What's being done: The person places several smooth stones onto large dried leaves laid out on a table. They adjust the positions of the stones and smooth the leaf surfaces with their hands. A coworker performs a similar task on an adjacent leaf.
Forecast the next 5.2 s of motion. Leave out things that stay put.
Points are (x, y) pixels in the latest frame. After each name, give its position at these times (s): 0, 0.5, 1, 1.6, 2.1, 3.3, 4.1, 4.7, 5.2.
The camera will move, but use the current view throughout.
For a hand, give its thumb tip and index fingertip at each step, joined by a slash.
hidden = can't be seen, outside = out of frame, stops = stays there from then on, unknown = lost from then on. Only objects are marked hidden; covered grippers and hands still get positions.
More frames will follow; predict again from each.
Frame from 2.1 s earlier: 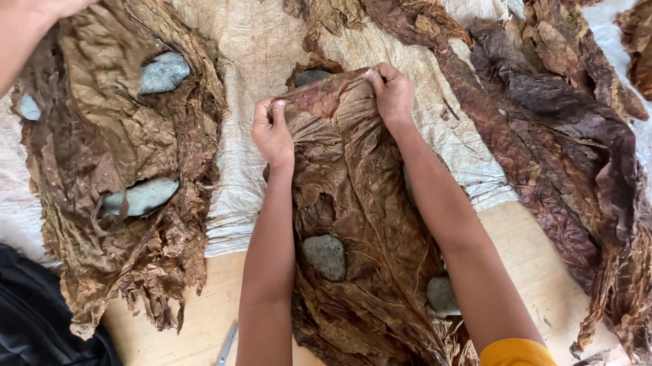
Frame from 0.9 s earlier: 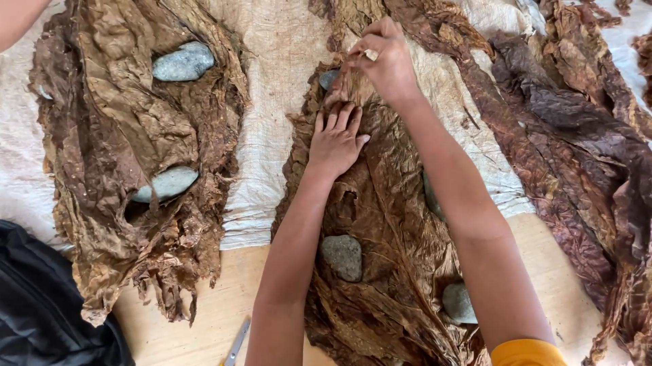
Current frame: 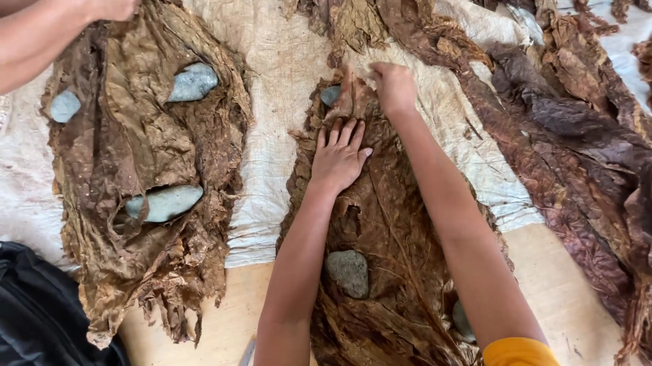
blue-gray oval stone: (331, 96) (339, 94) (351, 70) (351, 118) (354, 97) (348, 91) (347, 98) (350, 97) (354, 96)
left hand: (371, 145)/(362, 121) (370, 149)/(362, 128) (372, 147)/(364, 126) (372, 152)/(368, 126) (373, 150)/(371, 129) (371, 149)/(370, 129) (371, 149)/(369, 129) (373, 149)/(371, 131) (374, 147)/(370, 123)
right hand: (370, 73)/(367, 64) (347, 110)/(344, 85) (347, 92)/(355, 67) (357, 131)/(351, 105) (347, 116)/(361, 88) (354, 112)/(358, 85) (356, 118)/(359, 90) (330, 95)/(328, 83) (377, 76)/(380, 64)

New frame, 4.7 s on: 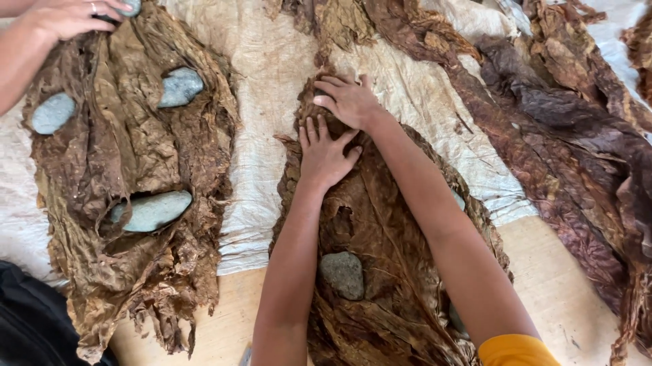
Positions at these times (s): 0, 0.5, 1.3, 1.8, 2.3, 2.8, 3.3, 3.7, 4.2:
blue-gray oval stone: (335, 96) (338, 94) (338, 94) (338, 94) (338, 94) (338, 94) (338, 94) (336, 99) (349, 72)
left hand: (361, 146)/(358, 129) (361, 144)/(357, 121) (362, 147)/(353, 124) (362, 147)/(351, 127) (362, 147)/(352, 126) (363, 144)/(356, 125) (306, 127)/(298, 118) (354, 138)/(332, 119) (353, 137)/(331, 117)
right hand: (315, 94)/(313, 82) (361, 73)/(364, 61) (318, 107)/(321, 73) (306, 95)/(323, 81) (315, 102)/(308, 68) (329, 109)/(325, 70) (365, 100)/(374, 76) (339, 131)/(335, 94) (345, 82)/(356, 67)

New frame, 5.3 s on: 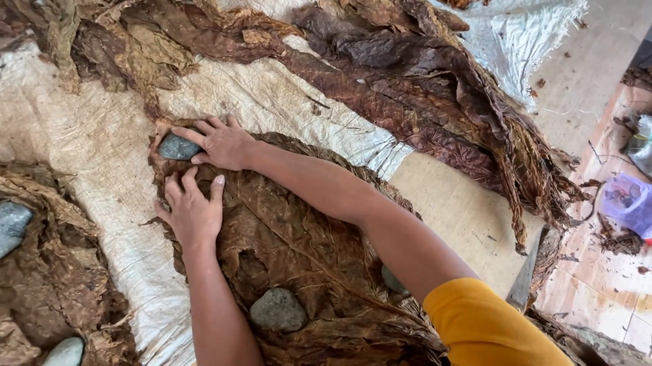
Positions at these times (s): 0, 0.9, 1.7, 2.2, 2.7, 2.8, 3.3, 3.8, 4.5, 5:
speckled gray rounded stone: (278, 310) (278, 310) (278, 310) (278, 310) (278, 310) (278, 310) (276, 310) (279, 313) (246, 216) (262, 203)
large dried brown leaf: (285, 244) (285, 244) (285, 244) (285, 244) (285, 244) (285, 244) (285, 244) (308, 244) (308, 256) (300, 263)
left hand: (221, 179)/(195, 173) (191, 185)/(192, 177) (255, 308)/(239, 284) (240, 330)/(228, 310) (247, 332)/(243, 320) (246, 333)/(242, 322) (232, 323)/(228, 307) (232, 252)/(213, 258) (199, 278)/(197, 274) (213, 216)/(200, 215)
right hand: (192, 162)/(172, 130) (258, 170)/(254, 138) (304, 220)/(288, 195) (467, 40)/(414, 15) unknown

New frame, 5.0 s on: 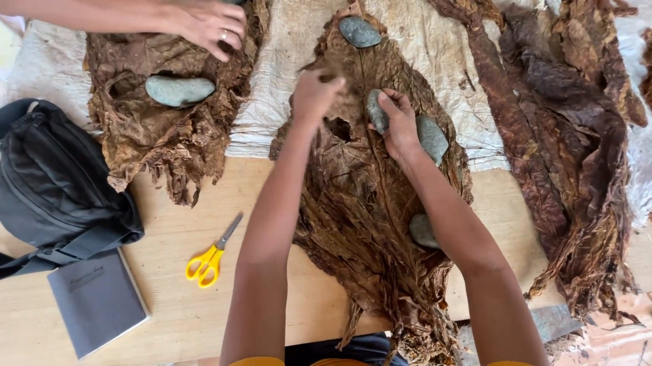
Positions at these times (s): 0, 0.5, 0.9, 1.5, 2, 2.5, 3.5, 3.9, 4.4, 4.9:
speckled gray rounded stone: (378, 111) (377, 111) (373, 91) (348, 113) (342, 118) (343, 120) (340, 109) (338, 114) stops
left hand: (355, 83)/(342, 79) (338, 90)/(346, 74) (330, 80)/(319, 95) (331, 79)/(314, 76) (310, 53)/(303, 45) (340, 69)/(340, 55) (284, 105)/(282, 104) (308, 67)/(299, 74) (316, 68)/(308, 69) (306, 54)/(304, 47)
right hand: (381, 94)/(379, 92) (382, 97)/(378, 89) (349, 102)/(376, 73) (332, 125)/(349, 94) (331, 127)/(343, 95) (332, 130)/(341, 98) (332, 121)/(339, 95) (328, 124)/(334, 98) stops

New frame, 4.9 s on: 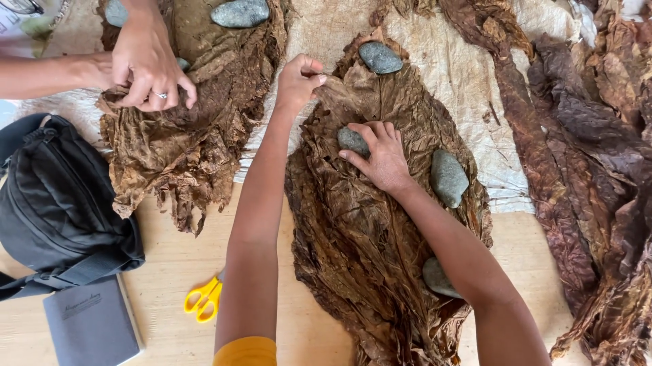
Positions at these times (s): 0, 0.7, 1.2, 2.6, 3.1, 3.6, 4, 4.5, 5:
left hand: (324, 78)/(323, 72) (328, 92)/(332, 80) (316, 107)/(330, 78) (320, 96)/(334, 77) (327, 97)/(332, 81) (326, 89)/(335, 70) (351, 101)/(351, 86) (370, 89)/(359, 74) (366, 86)/(350, 64)

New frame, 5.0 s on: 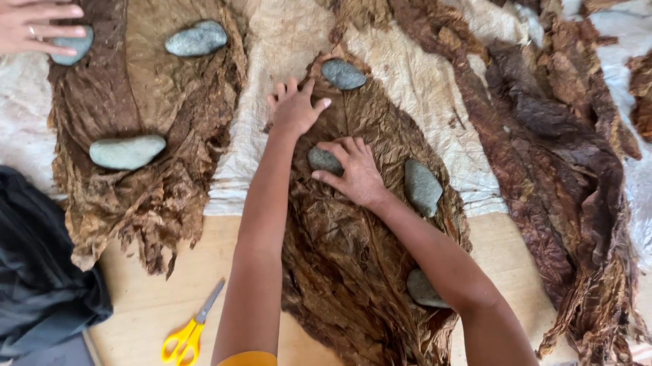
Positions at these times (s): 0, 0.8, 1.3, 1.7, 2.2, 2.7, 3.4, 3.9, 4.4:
speckled gray rounded stone: (325, 160) (345, 164) (353, 199) (348, 205) (310, 241) stops
large dried brown leaf: (360, 221) (365, 219) (362, 232) (363, 243) (363, 252) (362, 250) (365, 252) (362, 240) (366, 218)
left hand: (329, 99)/(313, 79) (303, 202)/(289, 203) (270, 217)/(258, 210) (303, 243)/(271, 205) (289, 262)/(288, 234) (295, 242)/(284, 221) (298, 310)/(293, 278) (288, 321)/(284, 279) (289, 198)/(275, 192)
right hand: (315, 174)/(319, 145) (339, 179)/(349, 149) (358, 207)/(359, 184) (346, 220)/(348, 193) (334, 272)/(335, 261) (367, 293)/(371, 293) (365, 322)/(362, 313) (372, 354)/(373, 341) (317, 270)/(307, 239)

